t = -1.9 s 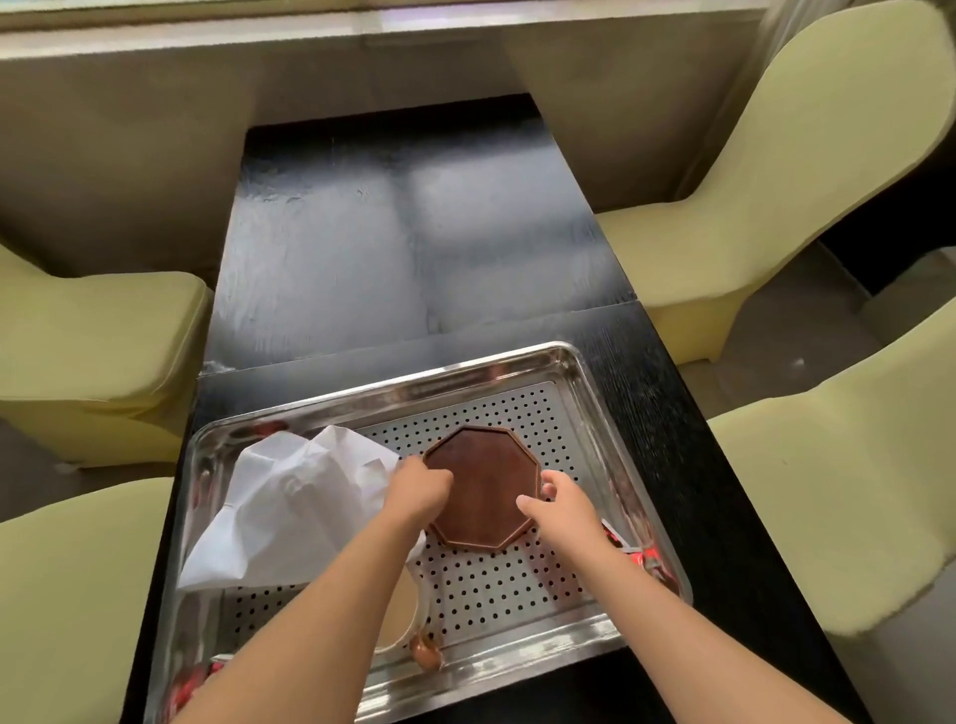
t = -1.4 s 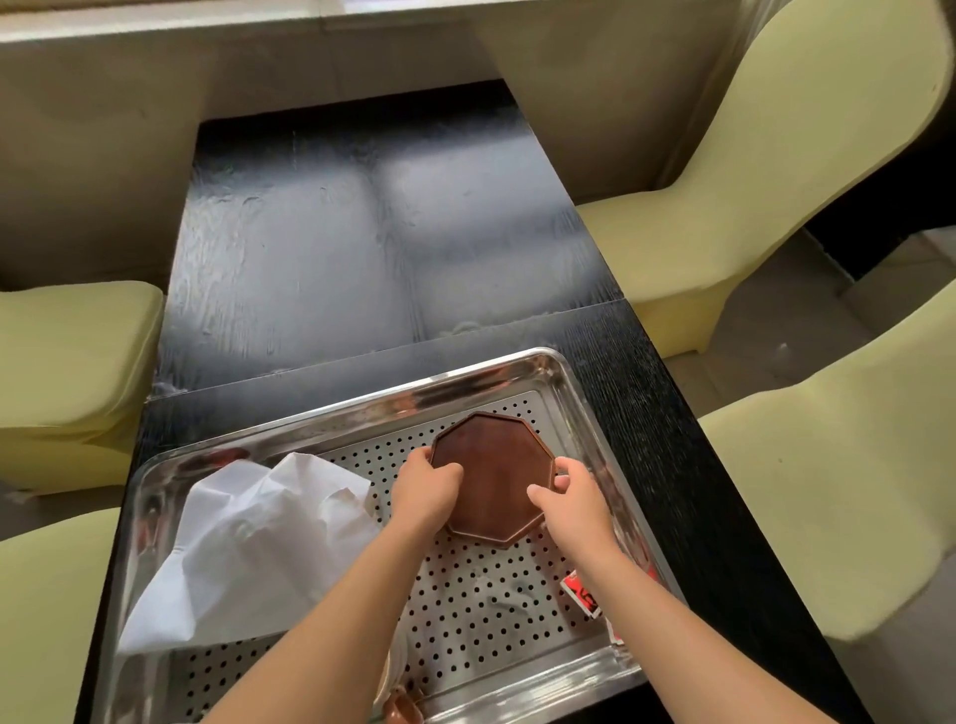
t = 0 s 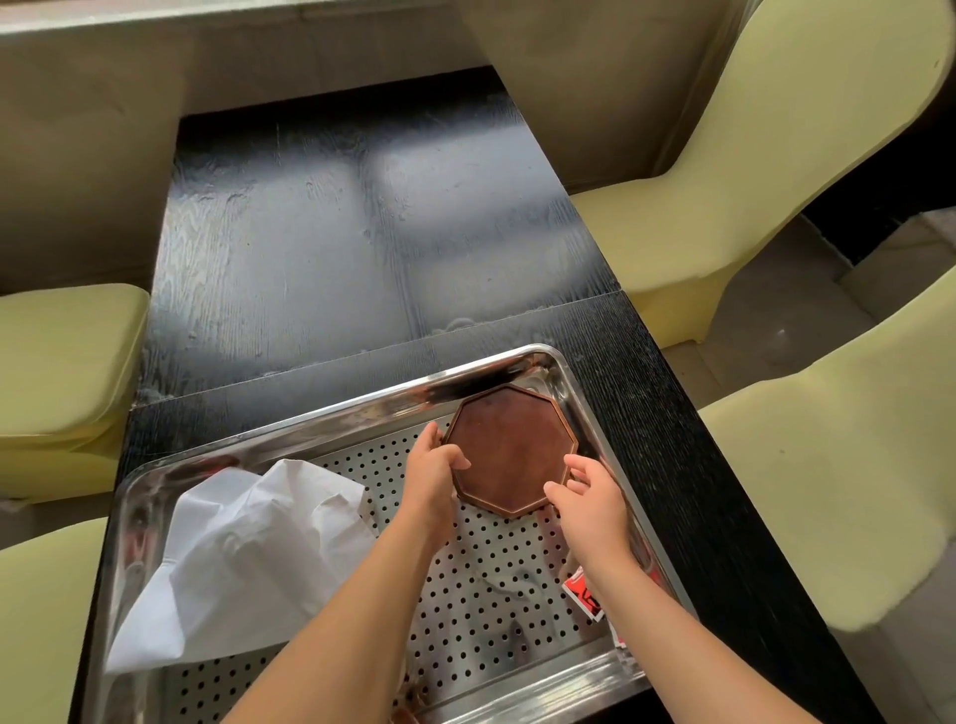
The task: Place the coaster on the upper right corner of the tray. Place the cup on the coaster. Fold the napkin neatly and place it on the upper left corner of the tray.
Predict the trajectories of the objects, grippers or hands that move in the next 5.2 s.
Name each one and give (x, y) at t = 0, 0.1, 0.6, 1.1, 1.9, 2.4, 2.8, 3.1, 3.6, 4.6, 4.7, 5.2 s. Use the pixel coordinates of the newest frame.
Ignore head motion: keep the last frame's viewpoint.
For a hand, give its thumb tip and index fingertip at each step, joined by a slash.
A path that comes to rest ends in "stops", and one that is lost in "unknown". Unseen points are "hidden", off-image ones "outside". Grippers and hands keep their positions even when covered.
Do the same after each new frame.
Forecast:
cream cup with brown handle: (406, 697) (406, 697) (406, 697) (406, 697) (341, 690) (475, 498) (519, 434) (514, 427) stops
white cloth napkin: (243, 564) (243, 564) (243, 564) (243, 564) (243, 564) (243, 564) (243, 564) (243, 564) (243, 564) (243, 564) (241, 573) (137, 625)
left hand: (465, 472)/(452, 423) (465, 472)/(447, 426) (457, 479)/(430, 434) (394, 524)/(372, 460) outside outside/(309, 708) outside/(312, 691) outside/(314, 691) outside/(310, 695) outside outside outside
right hand: (550, 483)/(563, 452) (551, 486)/(562, 453) (554, 502)/(562, 464) (508, 564)/(505, 534) outside (499, 564)/(503, 581) (535, 477)/(537, 488) (533, 469)/(535, 478) (548, 490)/(567, 475) (268, 619)/(276, 564) (279, 602)/(291, 552) (182, 667)/(155, 616)

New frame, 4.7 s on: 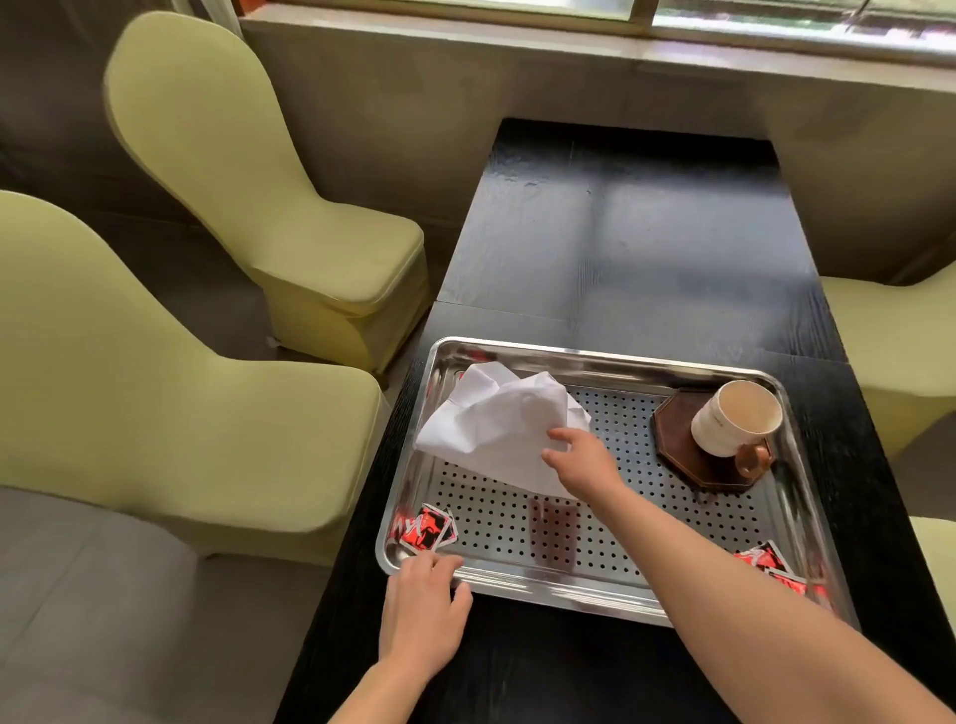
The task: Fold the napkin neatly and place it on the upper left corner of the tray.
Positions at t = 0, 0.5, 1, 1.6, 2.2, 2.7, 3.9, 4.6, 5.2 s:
white cloth napkin: (503, 427) (535, 398) (621, 573) (551, 686) outside outside outside outside outside
left hand: (466, 571)/(463, 544) (476, 568)/(464, 529) (507, 537)/(522, 530) outside outside outside (437, 651)/(427, 596) (429, 721)/(419, 705) outside
right hand: (543, 449)/(549, 426) (597, 417)/(585, 387) (703, 501)/(701, 471) outside outside outside outside outside outside

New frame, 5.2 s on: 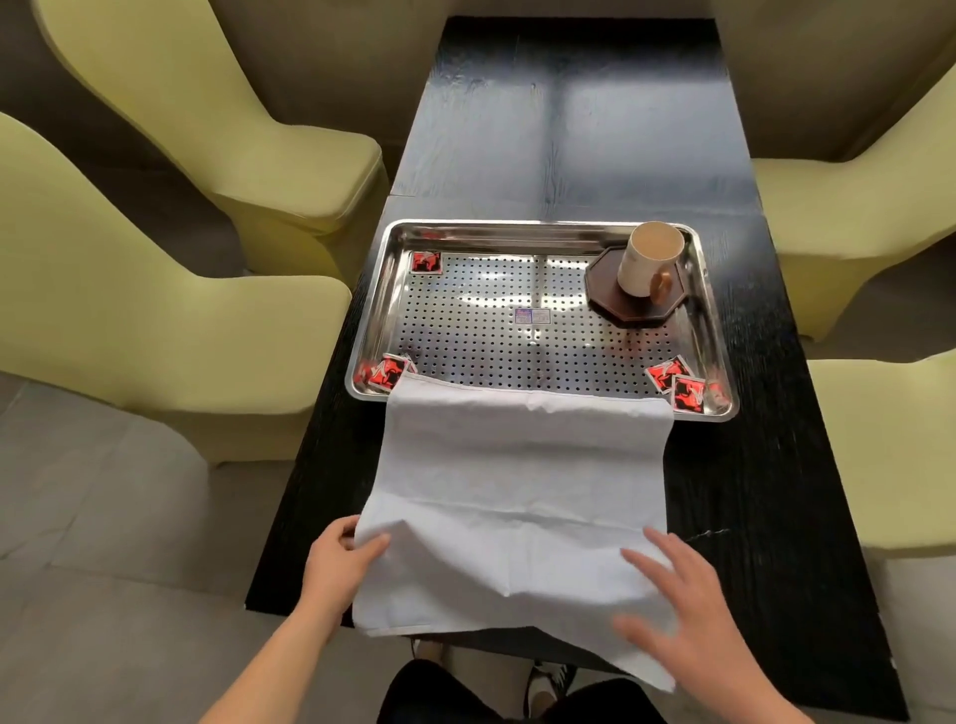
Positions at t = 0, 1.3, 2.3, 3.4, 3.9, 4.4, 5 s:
white cloth napkin: (518, 511) (521, 507) (523, 511) (530, 504) (523, 502) (493, 499) (505, 493)
left hand: (385, 538)/(371, 525) (350, 550)/(369, 527) (368, 475)/(379, 493) (408, 479)/(376, 467) (398, 511)/(383, 513) (357, 516)/(356, 513) (392, 496)/(395, 498)
right hand: (608, 619)/(616, 554) (636, 670)/(629, 662) (664, 463)/(659, 466) (661, 491)/(666, 473) (683, 561)/(695, 543) (643, 580)/(652, 556) (516, 518)/(518, 487)

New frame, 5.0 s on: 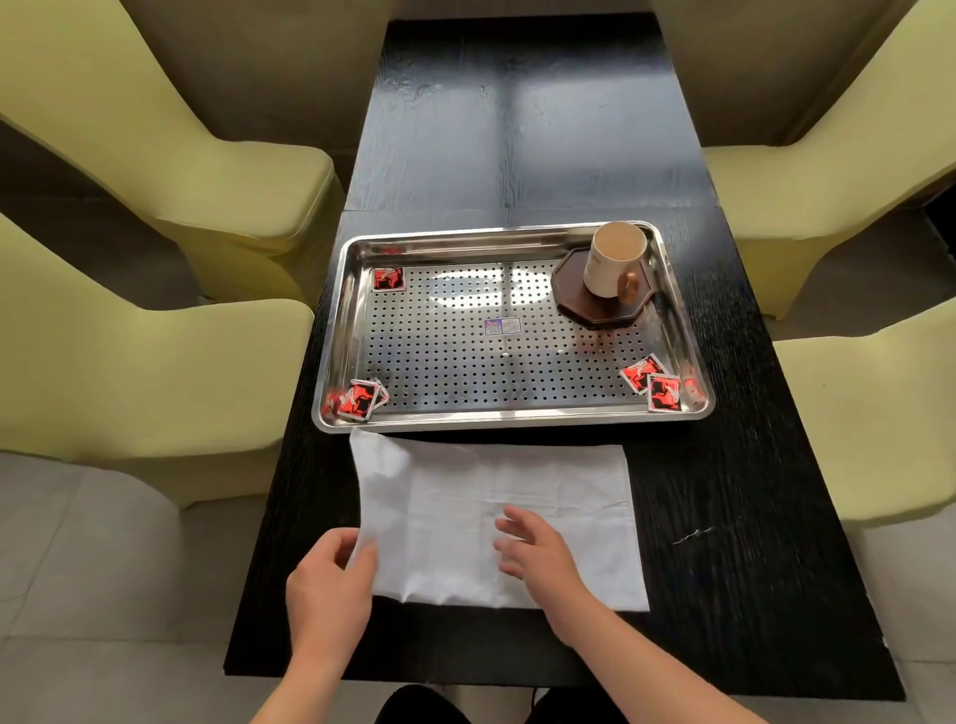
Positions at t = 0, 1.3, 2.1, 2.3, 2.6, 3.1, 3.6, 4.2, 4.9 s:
white cloth napkin: (490, 519) (557, 517) (565, 527) (565, 527) (563, 527) (556, 535) (554, 561) (558, 565) (562, 583)
left hand: (371, 539)/(374, 541) (636, 577)/(637, 560) (530, 579)/(527, 550) (485, 571)/(461, 540) (501, 566)/(468, 542) (482, 596)/(490, 588) (467, 626)/(490, 610) (484, 642)/(489, 612) (477, 610)/(488, 611)
right hand: (504, 543)/(504, 509) (611, 469)/(608, 473) (653, 504)/(653, 484) (652, 547)/(653, 535) (635, 564)/(646, 571) (622, 590)/(633, 577) (643, 613)/(627, 611) (646, 611)/(640, 602) (639, 585)/(631, 593)

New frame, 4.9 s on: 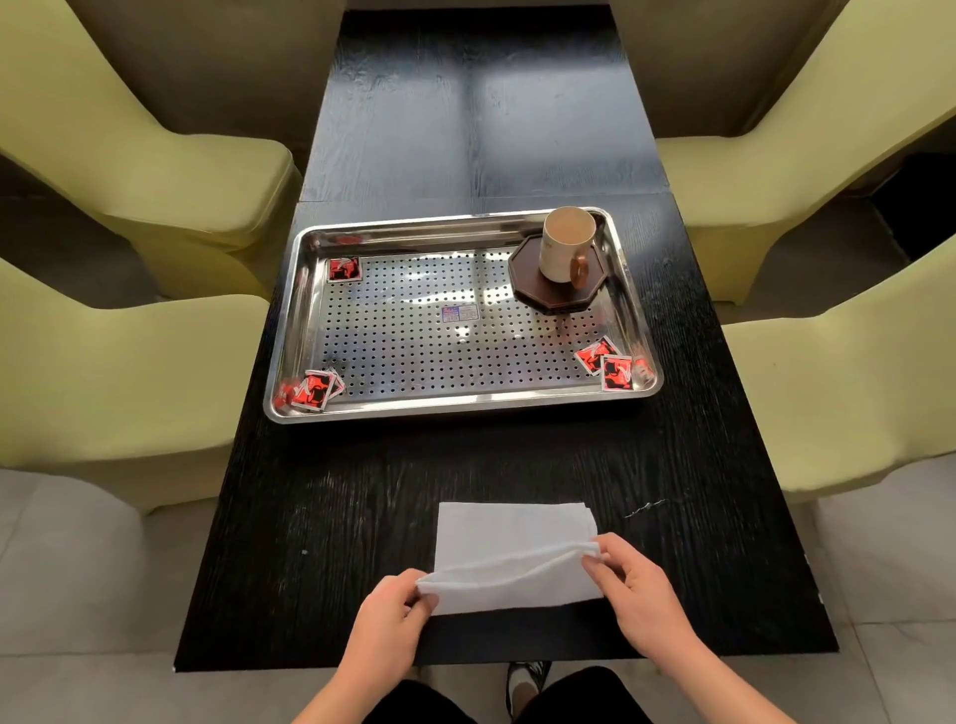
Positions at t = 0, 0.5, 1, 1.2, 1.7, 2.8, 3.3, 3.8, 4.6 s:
white cloth napkin: (514, 558) (517, 549) (516, 547) (515, 544) (523, 544) (510, 547) (505, 545) (511, 545) (433, 509)
left hand: (431, 590)/(442, 590) (438, 543)/(445, 547) (441, 563)/(438, 525) (440, 543)/(435, 529) (469, 549)/(482, 494) (489, 600)/(474, 523) (488, 602)/(475, 550) (465, 560)/(416, 536) (373, 518)/(375, 514)
right hand: (587, 556)/(580, 564) (585, 529)/(580, 528) (583, 545)/(584, 538) (582, 538)/(587, 534) (591, 533)/(591, 509) (554, 562)/(556, 545) (512, 573)/(509, 516) (575, 588)/(588, 549) (497, 503)/(501, 492)

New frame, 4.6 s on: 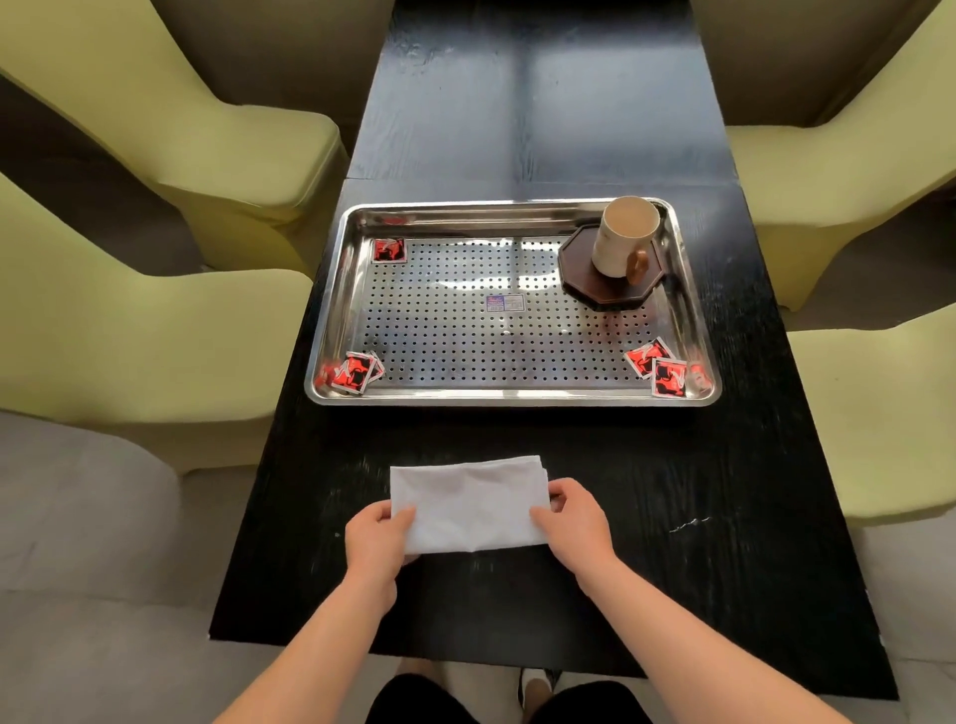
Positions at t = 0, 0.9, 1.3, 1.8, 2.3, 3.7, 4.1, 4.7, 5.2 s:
white cloth napkin: (469, 505) (508, 478) (513, 498) (518, 499) (515, 502) (476, 405) (445, 293) (430, 249) (433, 258)
left hand: (408, 508)/(409, 504) (530, 518)/(524, 498) (505, 533)/(503, 496) (492, 527)/(509, 499) (493, 513)/(490, 460) (412, 472)/(377, 434) (401, 453)/(369, 446) (404, 480)/(368, 439) (405, 474)/(368, 438)
right hand: (535, 505)/(539, 493) (508, 471)/(500, 490) (537, 493)/(545, 473) (536, 516)/(555, 506) (537, 519)/(554, 503) (503, 418)/(499, 409) (462, 307)/(462, 310) (447, 258)/(448, 261) (449, 263)/(460, 251)

